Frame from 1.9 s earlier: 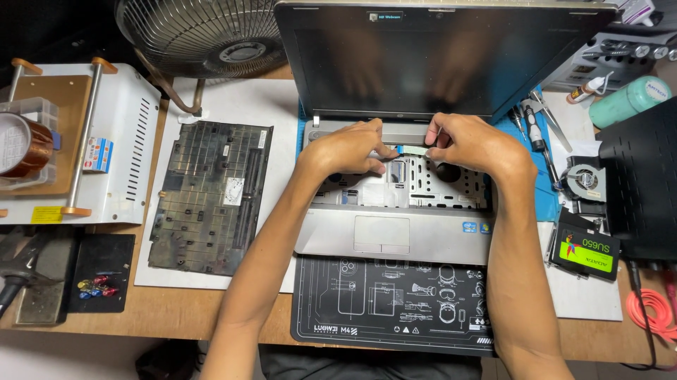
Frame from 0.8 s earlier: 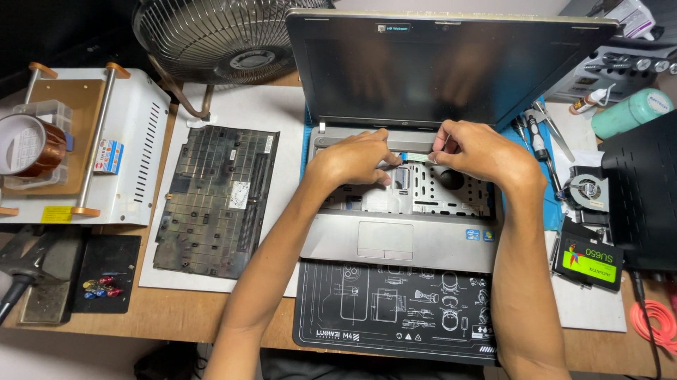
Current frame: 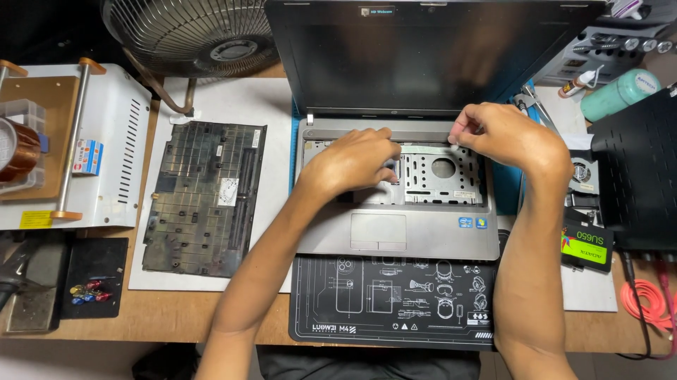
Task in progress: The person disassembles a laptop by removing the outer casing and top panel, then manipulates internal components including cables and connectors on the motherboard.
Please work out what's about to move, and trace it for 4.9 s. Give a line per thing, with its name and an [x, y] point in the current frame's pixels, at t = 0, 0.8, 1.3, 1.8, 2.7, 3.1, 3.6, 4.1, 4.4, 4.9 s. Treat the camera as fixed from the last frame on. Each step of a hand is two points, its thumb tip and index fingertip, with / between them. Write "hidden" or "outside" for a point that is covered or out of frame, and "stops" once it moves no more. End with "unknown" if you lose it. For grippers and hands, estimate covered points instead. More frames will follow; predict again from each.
white ribbon cable with blue tip: [425, 150] [445, 145] [437, 141] stops
left hand: [392, 180]/[387, 166] [450, 188]/[443, 172] [454, 188]/[436, 184] [450, 186]/[435, 182] [453, 189]/[442, 174] [453, 189]/[436, 176] stops
right hand: [465, 134]/[456, 145] [488, 165]/[487, 165] [492, 166]/[497, 160] [487, 169]/[490, 169] [487, 170]/[496, 163] [488, 203]/[497, 200] [459, 257]/[501, 216] [469, 251]/[501, 218] [489, 241]/[494, 220] [499, 232]/[493, 221]

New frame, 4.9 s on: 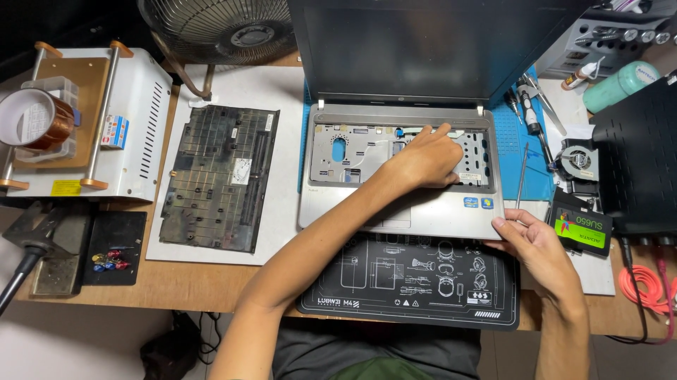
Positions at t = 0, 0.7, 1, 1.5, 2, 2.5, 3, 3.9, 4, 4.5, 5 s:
left hand: [456, 180]/[437, 170] [463, 180]/[439, 169] [464, 178]/[438, 167] [457, 182]/[448, 164] [373, 235]/[319, 183] [355, 227]/[300, 191] [358, 227]/[305, 191] [364, 231]/[307, 191] stops
right hand: [497, 222]/[492, 213] [501, 220]/[495, 214] [504, 219]/[503, 214] [505, 215]/[502, 214] [504, 216]/[500, 211] [501, 219]/[491, 208] [436, 230]/[450, 187] [379, 236]/[334, 182] [380, 236]/[333, 183] [376, 235]/[346, 185] [376, 234]/[346, 185]

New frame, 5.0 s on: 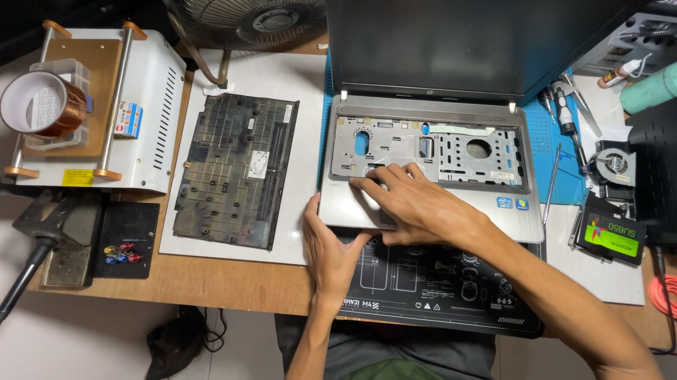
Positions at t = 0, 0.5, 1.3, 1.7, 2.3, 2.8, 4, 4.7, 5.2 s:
silver and black laptop: [427, 122] [428, 123] [426, 123] [425, 123] [426, 121] [435, 122] [439, 184] [449, 140] [441, 130]
left hand: [379, 231]/[317, 194] [379, 229]/[316, 192] [376, 230]/[316, 191] [375, 230]/[317, 192] [369, 229]/[334, 190] [355, 231]/[336, 190] [345, 263]/[325, 231] [343, 156]/[307, 127] [336, 156]/[323, 146]
right hand: [390, 239]/[360, 186] [389, 238]/[358, 183] [387, 239]/[357, 182] [381, 219]/[364, 172] [573, 59]/[573, 66] [597, 31]/[591, 58] [528, 91]/[537, 83] [558, 147]/[560, 178] [543, 165]/[533, 149]

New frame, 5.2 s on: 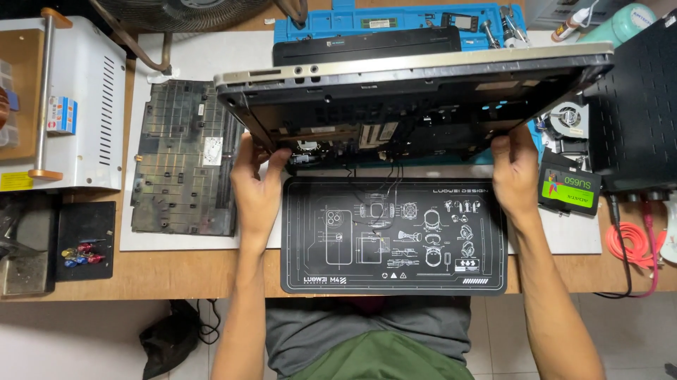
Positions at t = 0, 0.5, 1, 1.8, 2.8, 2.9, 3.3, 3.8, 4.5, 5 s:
silver and black laptop: [397, 108] [386, 74] [385, 69] [381, 65] [393, 75] [390, 78] [387, 77] [392, 81] [397, 76] [398, 77]
black and white screwdriver: [512, 38] [512, 38] [512, 38] [512, 38] [512, 38] [512, 38] [512, 38] [545, 60] [580, 63] [351, 198]
left hand: [289, 145]/[276, 136] [289, 99]/[283, 99] [283, 99]/[280, 106] [284, 95]/[280, 92] [290, 85]/[314, 97] [288, 85]/[313, 85] [298, 103]/[308, 102] [301, 110]/[314, 112] [303, 108]/[317, 106] [318, 133]/[321, 112]
right hand: [503, 134]/[494, 118] [495, 94]/[479, 100] [493, 89]/[479, 105] [491, 95]/[480, 99] [581, 102]/[573, 97] [585, 107]/[577, 102] [523, 72]/[541, 63] [561, 63]/[570, 56] outside/[676, 49] [359, 216]/[353, 210]

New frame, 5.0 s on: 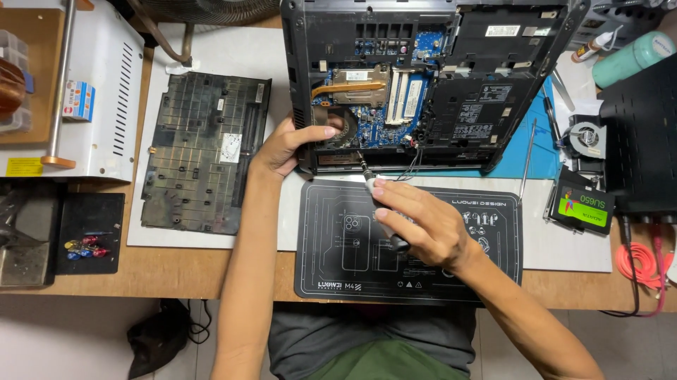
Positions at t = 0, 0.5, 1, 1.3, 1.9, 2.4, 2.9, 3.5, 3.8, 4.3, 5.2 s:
silver and black laptop: [418, 84] [416, 85] [417, 85] [419, 85] [390, 78] [371, 75] [388, 74] [411, 77] [414, 79] stops
black and white screwdriver: [381, 201] [361, 191] [350, 195] [352, 196] [357, 193] [365, 207] [368, 189] [376, 178] [376, 176] [370, 177] [365, 179]
left hand: [334, 134]/[337, 114] [335, 139]/[337, 114] [318, 111]/[333, 103] [321, 114]/[333, 110] [306, 113]/[309, 97] [292, 110]/[297, 90] [308, 124]/[311, 104] [333, 130]/[333, 110] [334, 133]/[334, 108] [335, 134]/[334, 105] [336, 137]/[334, 111]
right hand: [378, 220]/[374, 213] [373, 219]/[360, 200] [360, 199]/[366, 214] [356, 210]/[368, 243] [336, 208]/[339, 227] [333, 212]/[330, 229] [340, 204]/[338, 221] [358, 205]/[372, 221] [366, 223]/[380, 227] [363, 202]/[386, 222] [355, 212]/[369, 232]

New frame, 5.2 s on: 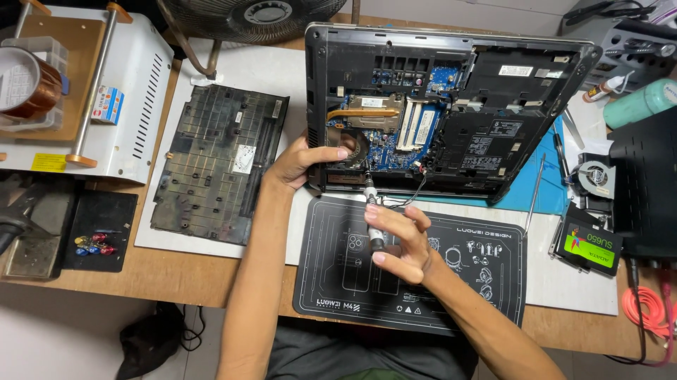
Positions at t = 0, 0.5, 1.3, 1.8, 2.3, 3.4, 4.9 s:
black and white screwdriver: [373, 211] [368, 214] [325, 254] [329, 255] [322, 302] [340, 237] [562, 51]
right hand: [360, 237]/[373, 261] [366, 238]/[364, 262] [318, 286]/[301, 287] [329, 265]/[321, 244] [323, 300]/[309, 288] [347, 221]/[347, 221] [544, 54]/[530, 66]

